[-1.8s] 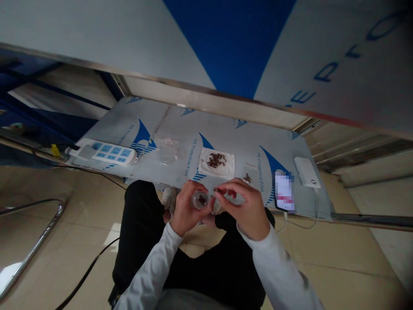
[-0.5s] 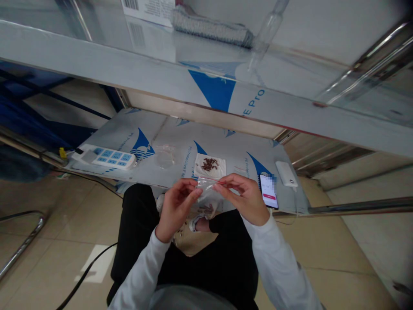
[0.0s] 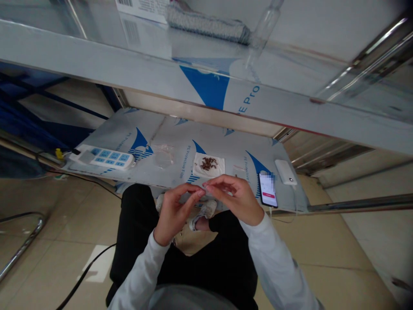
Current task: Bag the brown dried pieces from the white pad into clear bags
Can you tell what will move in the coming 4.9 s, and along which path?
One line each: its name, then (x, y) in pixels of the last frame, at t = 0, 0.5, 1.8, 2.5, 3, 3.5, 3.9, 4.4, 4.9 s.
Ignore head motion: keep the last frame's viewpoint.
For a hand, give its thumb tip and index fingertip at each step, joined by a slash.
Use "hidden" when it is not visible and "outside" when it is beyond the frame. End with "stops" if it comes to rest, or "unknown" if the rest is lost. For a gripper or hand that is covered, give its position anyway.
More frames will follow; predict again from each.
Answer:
small clear zip bag: (205, 201) (203, 199) (208, 203) (216, 210) (216, 202) (237, 175) stops
small clear zip bag: hidden hidden hidden hidden hidden hidden (161, 158) (154, 156) (190, 190)
left hand: (200, 193)/(202, 194) (199, 192)/(199, 191) (209, 195)/(207, 195) (220, 201)/(217, 201) (221, 192)/(221, 196) (164, 160)/(157, 156) (158, 155)/(156, 154) (151, 154)/(152, 153) (181, 192)/(179, 192)
right hand: (209, 191)/(209, 189) (206, 194)/(208, 182) (215, 197)/(214, 195) (226, 201)/(224, 203) (226, 193)/(224, 196) (242, 165)/(248, 164) (235, 178)/(238, 172) (216, 186)/(218, 180) (198, 183)/(197, 182)

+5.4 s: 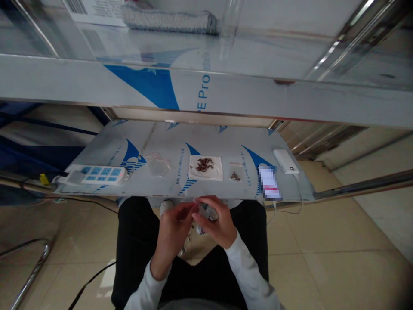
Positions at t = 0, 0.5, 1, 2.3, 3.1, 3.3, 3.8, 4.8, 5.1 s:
small clear zip bag: (197, 214) (202, 217) (185, 213) (179, 207) (206, 207) (204, 209) (199, 209) (177, 203) (181, 205)
pinch of brown dried pieces: hidden hidden hidden (201, 165) (204, 201) hidden hidden hidden hidden
left hand: (195, 209)/(196, 207) (202, 218)/(202, 223) (195, 210)/(189, 206) (188, 204)/(184, 199) (211, 206)/(210, 197) (209, 207)/(209, 200) (207, 207)/(204, 201) (186, 197)/(181, 195) (191, 200)/(186, 198)
right hand: (196, 213)/(195, 201) (205, 215)/(198, 213) (205, 181)/(204, 179) (201, 167)/(199, 165) (206, 203)/(200, 204) (202, 208)/(196, 210) (196, 212)/(193, 214) (212, 169)/(212, 168) (213, 168)/(212, 167)

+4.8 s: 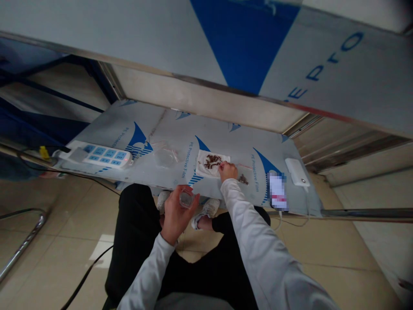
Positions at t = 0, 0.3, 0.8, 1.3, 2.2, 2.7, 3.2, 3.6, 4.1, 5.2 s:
small clear zip bag: (186, 200) (190, 203) (196, 203) (203, 217) (204, 209) (208, 210) (212, 214) (213, 212) (213, 213) (235, 189)
pinch of brown dried pieces: (219, 164) (220, 165) (211, 184) hidden hidden hidden hidden hidden hidden hidden
left hand: (196, 195)/(191, 192) (201, 199)/(196, 196) (205, 203)/(200, 197) (216, 220)/(209, 201) (203, 197)/(202, 199) (207, 202)/(206, 202) (212, 208)/(209, 207) (210, 208)/(208, 209) (210, 205)/(208, 205) (213, 182)/(212, 184)
right hand: (221, 167)/(221, 166) (222, 167)/(221, 166) (213, 185)/(213, 182) (214, 217)/(213, 215) (210, 198)/(208, 196) (216, 203)/(214, 201) (221, 208)/(220, 208) (224, 211)/(220, 210) (224, 210)/(221, 210) (246, 175)/(244, 175)

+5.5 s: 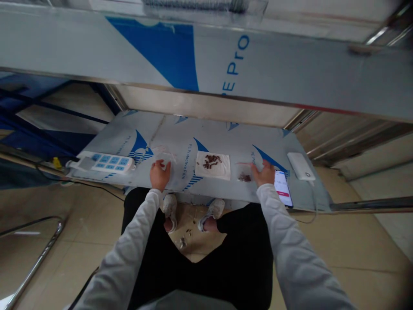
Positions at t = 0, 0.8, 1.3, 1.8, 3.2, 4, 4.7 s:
small clear zip bag: (163, 158) (188, 184) (200, 205) (187, 200) (184, 193) (189, 188) (197, 183)
pinch of brown dried pieces: hidden hidden hidden hidden (207, 161) (209, 159) (196, 178)
left hand: (171, 163)/(168, 162) (188, 183)/(190, 185) (205, 210)/(202, 187) (192, 198)/(186, 189) (192, 190)/(188, 182) (196, 186)/(193, 179) (203, 184)/(203, 174)
right hand: (251, 163)/(259, 161) (191, 180)/(191, 180) (201, 198)/(194, 196) (198, 165)/(198, 163) (207, 167)/(204, 165) (210, 163)/(208, 161) (198, 182)/(195, 179)

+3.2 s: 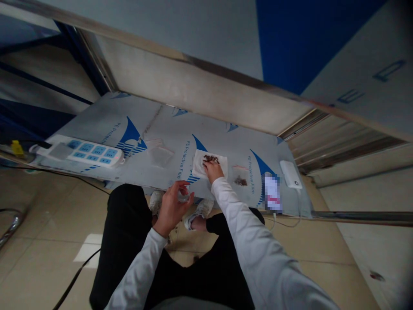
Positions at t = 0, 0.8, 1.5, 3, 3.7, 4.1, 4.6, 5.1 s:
small clear zip bag: (183, 196) (189, 191) (198, 186) (205, 192) (221, 215) (220, 214) (216, 218) (223, 219)
pinch of brown dried pieces: (206, 162) (207, 159) (201, 183) hidden (222, 236) hidden hidden hidden
left hand: (191, 194)/(188, 185) (196, 190)/(194, 182) (205, 188)/(206, 178) (208, 199)/(206, 183) (224, 202)/(219, 200) (222, 207)/(221, 204) (219, 210)/(217, 210) (227, 214)/(225, 213)
right hand: (205, 168)/(202, 165) (209, 164)/(206, 162) (202, 188)/(199, 183) (201, 201)/(205, 207) (234, 218)/(232, 201) (224, 209)/(221, 206) (225, 213)/(223, 212) (232, 216)/(229, 217)

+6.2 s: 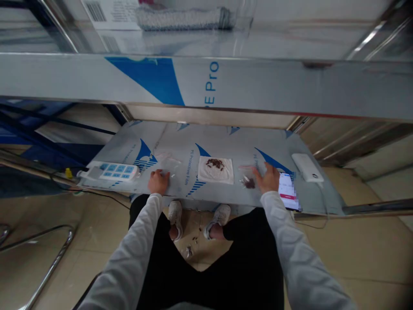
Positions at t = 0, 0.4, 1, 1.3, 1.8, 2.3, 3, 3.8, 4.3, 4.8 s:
small clear zip bag: (166, 166) (165, 167) (186, 202) (193, 213) (206, 217) (201, 205) (186, 205) (186, 201) (188, 199) (206, 173)
pinch of brown dried pieces: hidden hidden hidden hidden hidden hidden (214, 163) (215, 162) (218, 160) (222, 161)
left hand: (169, 172)/(163, 171) (169, 175)/(167, 176) (184, 197)/(184, 196) (193, 205)/(193, 205) (203, 213)/(203, 217) (207, 204)/(204, 196) (193, 202)/(189, 199) (192, 199)/(190, 196) (195, 198)/(193, 194) (211, 174)/(209, 171)
right hand: (253, 168)/(261, 163) (219, 186)/(221, 178) (191, 204)/(185, 196) (192, 211)/(192, 210) (209, 213)/(202, 213) (208, 196)/(205, 194) (215, 164)/(214, 163) (216, 165)/(214, 163) (218, 160)/(217, 158) (221, 158)/(222, 159)

